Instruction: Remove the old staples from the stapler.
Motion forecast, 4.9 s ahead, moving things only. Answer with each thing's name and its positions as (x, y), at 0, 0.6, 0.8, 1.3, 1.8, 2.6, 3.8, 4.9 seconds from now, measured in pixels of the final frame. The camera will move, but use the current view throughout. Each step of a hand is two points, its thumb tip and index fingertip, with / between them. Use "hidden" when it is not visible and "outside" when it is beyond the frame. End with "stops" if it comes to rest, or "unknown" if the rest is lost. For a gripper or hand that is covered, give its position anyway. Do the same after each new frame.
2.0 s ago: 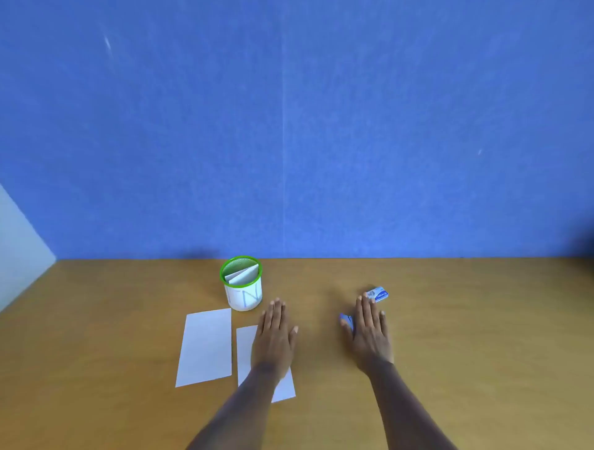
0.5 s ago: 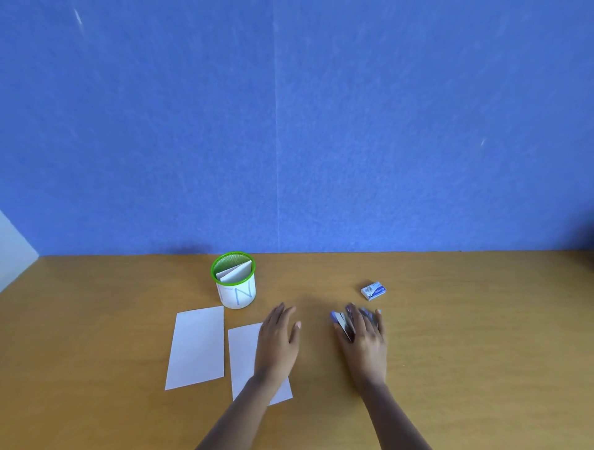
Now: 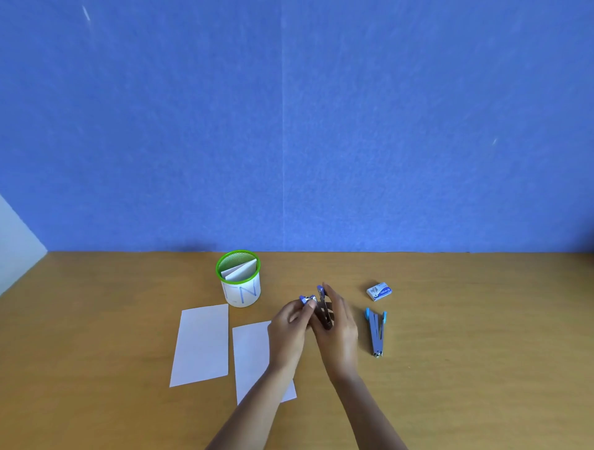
blue and silver stapler: (320, 310) (316, 300) (320, 300) (322, 290) (315, 283) (307, 287) (308, 277) (313, 304)
left hand: (313, 302)/(318, 305) (316, 296)/(314, 295) (322, 296)/(318, 298) (326, 289)/(325, 289) (319, 282)/(320, 282) (303, 264)/(305, 257) (264, 279)/(270, 270) (312, 285)/(330, 304)
right hand: (310, 311)/(321, 284) (321, 290)/(317, 281) (327, 289)/(318, 283) (330, 283)/(319, 283) (324, 273)/(312, 270) (310, 266)/(305, 264) (334, 253)/(330, 267) (327, 248)/(307, 245)

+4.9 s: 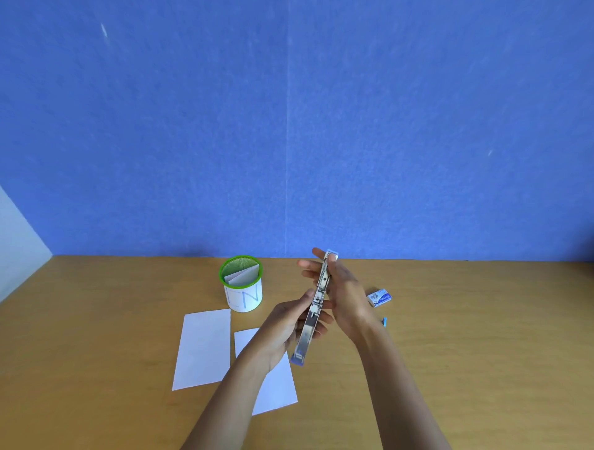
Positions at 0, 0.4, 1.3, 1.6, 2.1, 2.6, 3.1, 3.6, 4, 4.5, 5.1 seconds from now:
blue and silver stapler: (316, 307) (301, 315) (293, 313) (299, 301) (304, 294) (301, 292) (291, 312) (297, 323) (298, 323) (293, 326) (300, 307)
short silver staple strip: hidden hidden (307, 297) hidden hidden hidden (300, 301) hidden hidden hidden (281, 269)
left hand: (314, 289)/(332, 308) (303, 283)/(316, 292) (298, 282)/(309, 288) (307, 286)/(311, 286) (305, 285)/(303, 288) (299, 284)/(296, 292) (294, 280)/(299, 297) (298, 289)/(311, 297) (297, 287)/(306, 303) (307, 298)/(311, 301) (296, 310)/(299, 308)
right hand: (329, 253)/(310, 251) (317, 275)/(310, 265) (314, 282)/(309, 289) (301, 293)/(291, 289) (300, 301)/(294, 295) (301, 295)/(292, 292) (305, 296)/(301, 294) (312, 283)/(311, 282) (303, 290)/(301, 290) (330, 290)/(316, 276) (285, 278)/(271, 270)

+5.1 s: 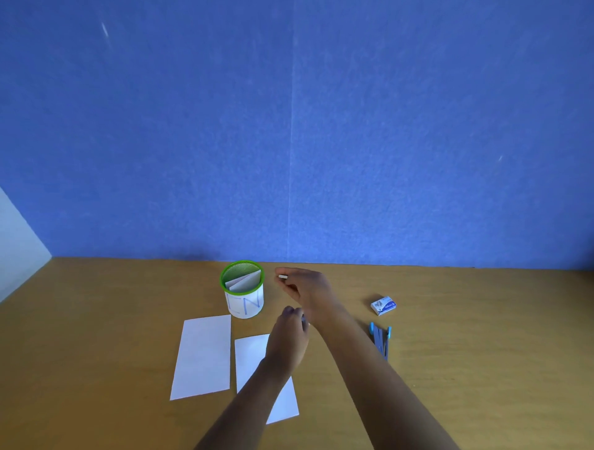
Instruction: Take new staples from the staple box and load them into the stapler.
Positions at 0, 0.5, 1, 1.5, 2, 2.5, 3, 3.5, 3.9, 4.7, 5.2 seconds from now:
blue and silver stapler: (303, 321) (280, 321) (264, 321) (286, 319) (291, 323) (305, 359) stops
small blue and white staple box: (383, 305) (383, 305) (383, 305) (383, 305) (381, 305) (347, 286) (321, 294) (320, 298) (317, 304) stops
right hand: (288, 286)/(274, 277) (259, 264)/(251, 264) (277, 256)/(272, 255) (354, 287)/(353, 285) (379, 309)/(387, 297) (340, 296)/(352, 275) (316, 311)/(333, 274) (310, 321)/(331, 281) (339, 298)/(331, 286) (335, 297)/(330, 295) (337, 296)/(333, 295)

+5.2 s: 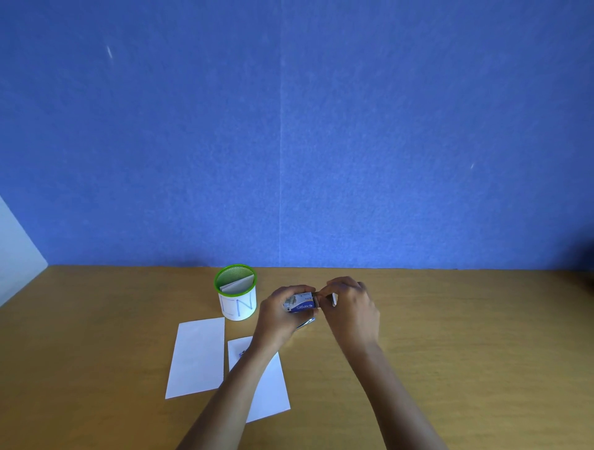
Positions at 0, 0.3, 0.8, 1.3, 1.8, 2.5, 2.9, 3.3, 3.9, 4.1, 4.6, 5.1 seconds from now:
blue and silver stapler: (278, 339) (278, 339) (278, 339) (278, 339) (278, 339) (283, 304) (283, 311) (290, 292) (287, 309) (291, 306) (292, 302) (284, 303)
small blue and white staple box: (302, 302) (300, 301) (300, 301) (300, 306) (357, 286) (372, 303) stops
left hand: (319, 312)/(315, 290) (316, 309)/(311, 289) (318, 308)/(311, 290) (309, 317)/(305, 284) (298, 319)/(296, 295) (289, 331)/(291, 314) (287, 328)/(292, 320) (296, 311)/(300, 300) (299, 309)/(305, 296) (301, 306)/(308, 296) (303, 300)/(302, 293) (300, 302)/(299, 296)
right hand: (325, 293)/(321, 293) (331, 285)/(329, 286) (327, 296)/(324, 295) (312, 300)/(311, 301) (364, 288)/(367, 288) (385, 302)/(385, 305) (357, 292)/(355, 293) (324, 295)/(321, 291) (322, 296)/(321, 294) (314, 295)/(312, 296) (321, 292)/(323, 283) (324, 290)/(322, 281)

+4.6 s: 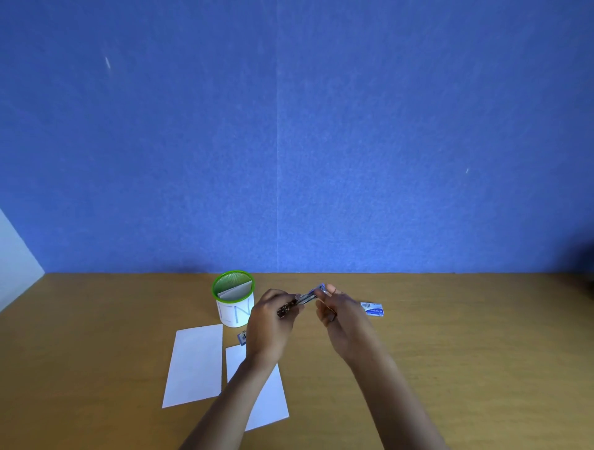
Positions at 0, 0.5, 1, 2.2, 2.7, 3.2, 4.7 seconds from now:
blue and silver stapler: (285, 310) (282, 310) (280, 309) (267, 316) (268, 315) (272, 305) (301, 302)
thin metal staple strip: hidden hidden (330, 296) hidden (301, 302) hidden hidden
left hand: (300, 306)/(300, 299) (298, 307)/(297, 302) (297, 309)/(297, 301) (281, 306)/(281, 311) (295, 298)/(297, 296) (291, 299)/(296, 289) (303, 308)/(305, 306)
right hand: (319, 298)/(321, 289) (321, 296)/(320, 286) (319, 302)/(315, 294) (314, 303)/(309, 300) (302, 304)/(301, 307) (307, 309)/(300, 298) (313, 288)/(323, 278)

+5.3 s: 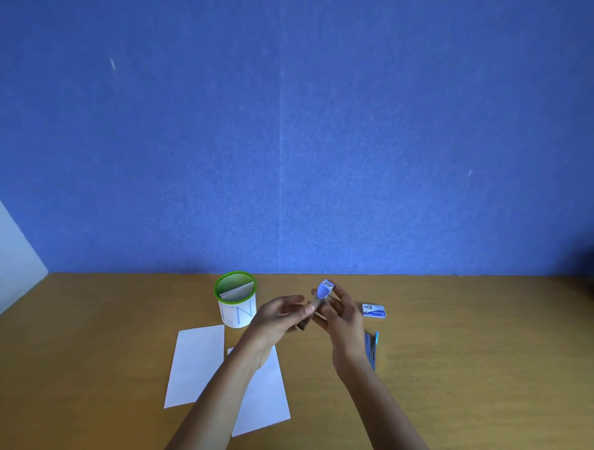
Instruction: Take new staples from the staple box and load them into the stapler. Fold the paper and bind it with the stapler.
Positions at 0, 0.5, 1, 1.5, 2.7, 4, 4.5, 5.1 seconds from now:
blue and silver stapler: (316, 305) (313, 309) (315, 309) (334, 339) (342, 352) stops
white paper sheet: (257, 386) (257, 386) (257, 386) (257, 386) (275, 372) (298, 299) (302, 302) (294, 307)
left hand: (313, 305)/(309, 299) (310, 310)/(311, 308) (312, 305)/(313, 308) (273, 338)/(273, 325) (264, 336)/(252, 343) (277, 293)/(288, 289) (277, 294)/(276, 290) (281, 291)/(294, 292)
right hand: (320, 300)/(323, 282) (311, 294)/(312, 284) (318, 292)/(313, 288) (323, 318)/(327, 337) (327, 343)/(342, 331) (287, 308)/(284, 286) (344, 294)/(327, 292) (312, 320)/(304, 280)

